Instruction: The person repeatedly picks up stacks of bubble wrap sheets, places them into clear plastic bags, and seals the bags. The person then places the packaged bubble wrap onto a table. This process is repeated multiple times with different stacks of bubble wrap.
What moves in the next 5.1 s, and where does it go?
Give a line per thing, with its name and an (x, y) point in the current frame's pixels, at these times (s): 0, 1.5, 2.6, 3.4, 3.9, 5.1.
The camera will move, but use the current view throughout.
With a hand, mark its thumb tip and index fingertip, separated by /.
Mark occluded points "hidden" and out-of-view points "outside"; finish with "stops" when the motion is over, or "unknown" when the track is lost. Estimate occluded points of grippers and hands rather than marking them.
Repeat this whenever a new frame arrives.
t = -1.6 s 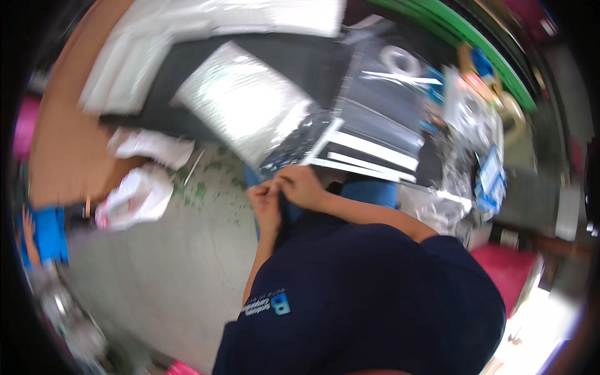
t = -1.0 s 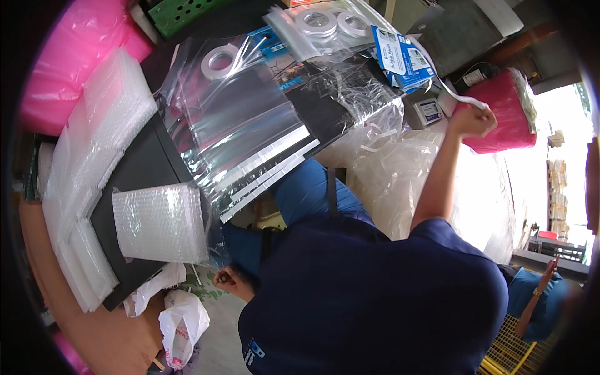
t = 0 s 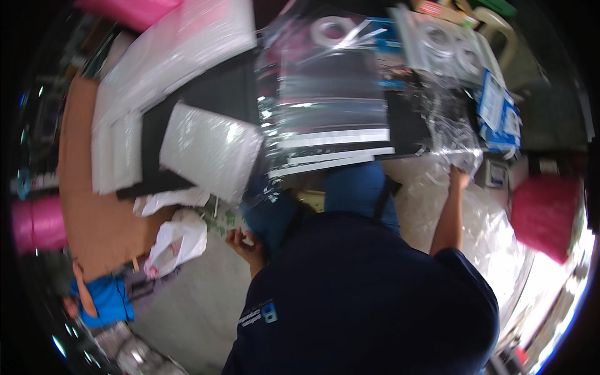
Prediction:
bubble wrap stack in clear bag: (211, 152) (219, 154) (209, 142) (237, 86) (554, 142) hidden
left hand: (248, 230)/(240, 225) (216, 216)/(229, 213) (199, 200)/(213, 172) (233, 187)/(213, 153) (304, 164)/(306, 146) (251, 158)/(249, 151)
right hand: (454, 165)/(455, 168) (263, 130)/(273, 139) (245, 118)/(258, 130) (326, 107)/(320, 81) (552, 182)/(547, 191) (301, 95)/(304, 78)

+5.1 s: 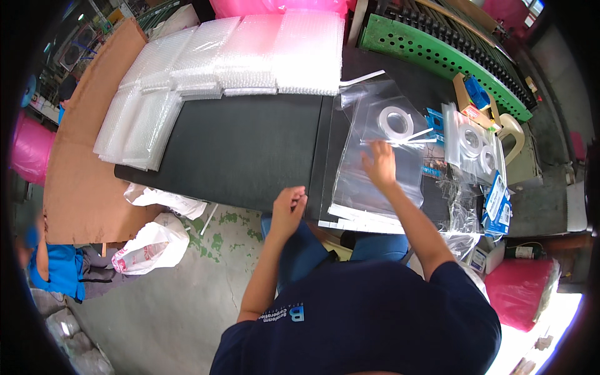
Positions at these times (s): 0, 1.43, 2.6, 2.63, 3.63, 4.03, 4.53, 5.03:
stack of bubble wrap sheets: (153, 128) (153, 128) (149, 127) (148, 127) (346, 134) (362, 143) (358, 140) (363, 141)
clear plastic bag: (377, 173) (370, 199) (346, 176) (345, 175) (380, 204) stops
left hand: (304, 197)/(303, 190) (343, 166)/(333, 172) (142, 145)/(150, 150) (142, 144)/(151, 148) (325, 176)/(304, 161) (334, 187)/(315, 172) (334, 192)/(316, 173) (338, 194)/(318, 175)
right hand: (363, 157)/(370, 143) (343, 199)/(355, 173) (348, 196)/(342, 176) (347, 195)/(342, 175) (349, 185)/(349, 181) (377, 181)/(380, 165) (365, 189)/(356, 178) (360, 189)/(345, 171)

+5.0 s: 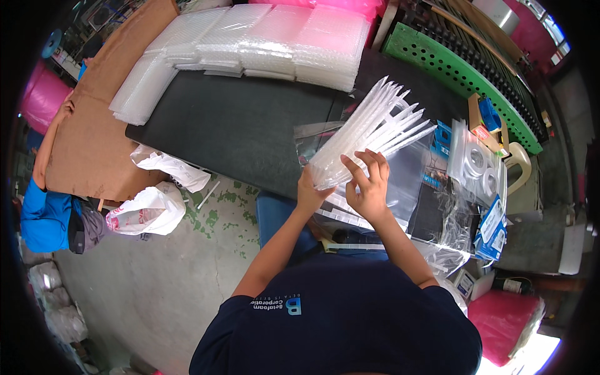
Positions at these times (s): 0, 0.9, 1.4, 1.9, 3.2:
stack of bubble wrap sheets: (366, 134) (373, 124) (347, 147) (339, 157) (355, 172)
left hand: (335, 185)/(320, 163) (346, 184)/(307, 154) (345, 169)/(319, 147) (328, 180)/(294, 155) (331, 185)/(310, 157)
right hand: (356, 180)/(344, 159) (342, 187)/(315, 150) (371, 133)/(368, 96) (405, 104)/(394, 98) (373, 111)/(365, 33)

